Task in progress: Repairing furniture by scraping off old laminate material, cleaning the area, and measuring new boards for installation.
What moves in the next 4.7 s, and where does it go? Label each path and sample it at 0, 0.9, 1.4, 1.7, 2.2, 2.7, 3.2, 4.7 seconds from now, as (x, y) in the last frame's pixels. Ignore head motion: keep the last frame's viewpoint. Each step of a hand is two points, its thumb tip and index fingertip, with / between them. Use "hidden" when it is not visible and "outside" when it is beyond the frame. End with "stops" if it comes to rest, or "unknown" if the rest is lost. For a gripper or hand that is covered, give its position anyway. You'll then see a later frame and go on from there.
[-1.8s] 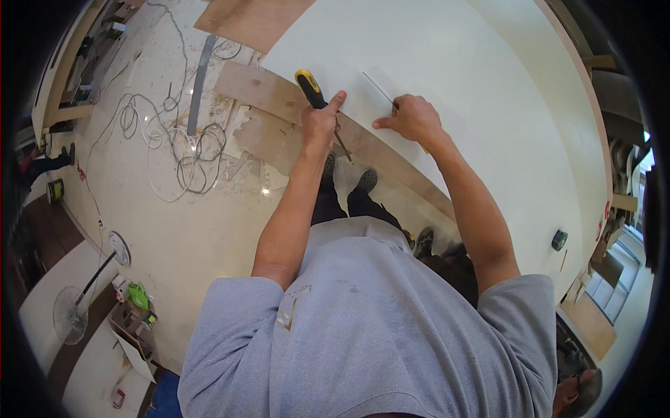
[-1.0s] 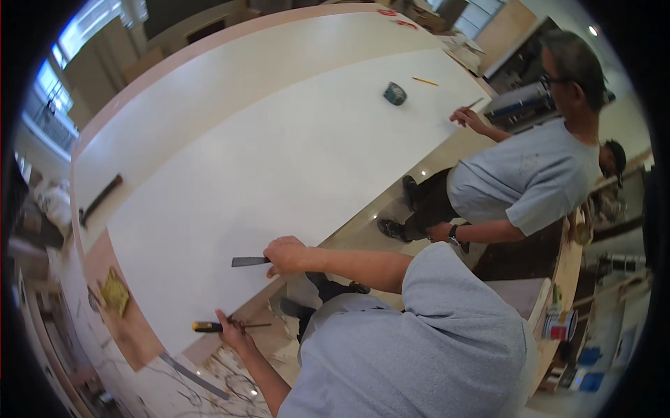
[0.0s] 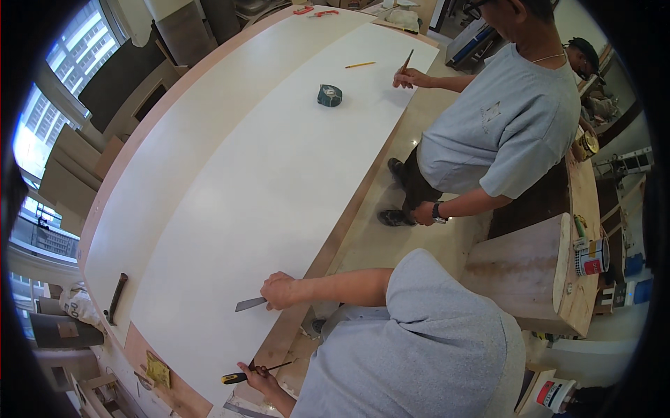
yellow-handled scraper: (261, 301) (261, 301) (260, 300) (261, 300) (260, 300) (261, 300) (260, 300) (370, 179)
right hand: (273, 309)/(277, 297) (273, 309)/(277, 298) (273, 309)/(277, 298) (273, 309)/(277, 297) (271, 308)/(276, 297) (271, 308)/(276, 297) (273, 309)/(277, 298) (371, 178)/(361, 167)

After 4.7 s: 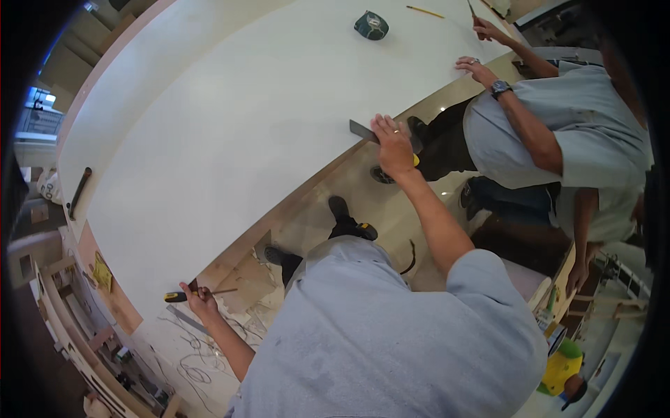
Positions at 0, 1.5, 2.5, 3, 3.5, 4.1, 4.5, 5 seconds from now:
black and yellow screwdriver: (193, 296) (208, 274) (214, 268) (212, 270) (213, 270) (220, 274) (228, 242) (168, 238)
yellow-handled scraper: (379, 140) (349, 157) (286, 173) (274, 162) (282, 209) (305, 155) (342, 127) (268, 139)
left hand: (179, 282)/(188, 278) (203, 258)/(207, 256) (208, 250)/(216, 256) (209, 250)/(217, 256) (210, 252)/(218, 256) (222, 255)/(227, 265) (236, 225)/(238, 236) (180, 220)/(174, 227)
right hand: (380, 139)/(374, 121) (351, 153)/(336, 140) (270, 187)/(267, 181) (276, 180)/(273, 173) (292, 199)/(281, 193) (322, 161)/(312, 151) (346, 139)/(345, 118) (275, 144)/(265, 125)

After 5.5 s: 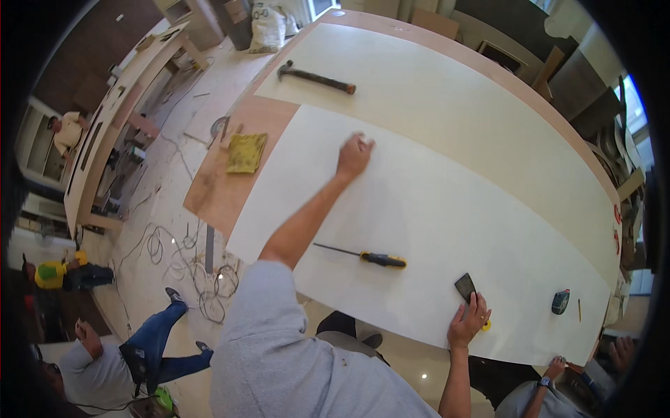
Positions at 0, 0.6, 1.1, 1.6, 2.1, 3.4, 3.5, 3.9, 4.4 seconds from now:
black and yellow screwdriver: (365, 256) (365, 256) (365, 256) (365, 256) (365, 256) (269, 287) (274, 285) (265, 283) (287, 283)
yellow-handled scraper: (472, 299) (475, 301) (475, 302) (474, 303) (470, 293) (401, 289) (359, 273) (292, 261) (333, 248)
claw hammer: (316, 78) (311, 78) (323, 62) (556, 279) (574, 327) hidden hidden hidden hidden
left hand: (374, 145)/(361, 133) (342, 81)/(328, 88) (335, 65)/(335, 69) (506, 284)/(506, 279) (540, 331)/(539, 327) (280, 269)/(281, 275) (282, 266)/(284, 273) (269, 261)/(276, 267) (305, 268)/(301, 272)

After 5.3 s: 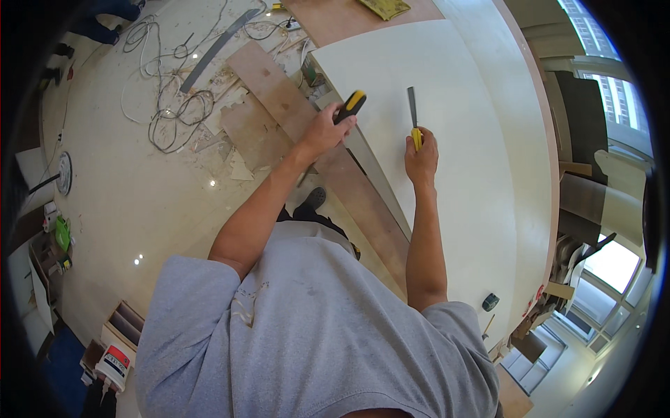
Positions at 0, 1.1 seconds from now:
black and yellow screwdriver: (337, 121) (411, 115)
left hand: (355, 120)/(350, 125) (358, 103)/(359, 118)
right hand: (413, 140)/(423, 128) (366, 117)/(377, 108)

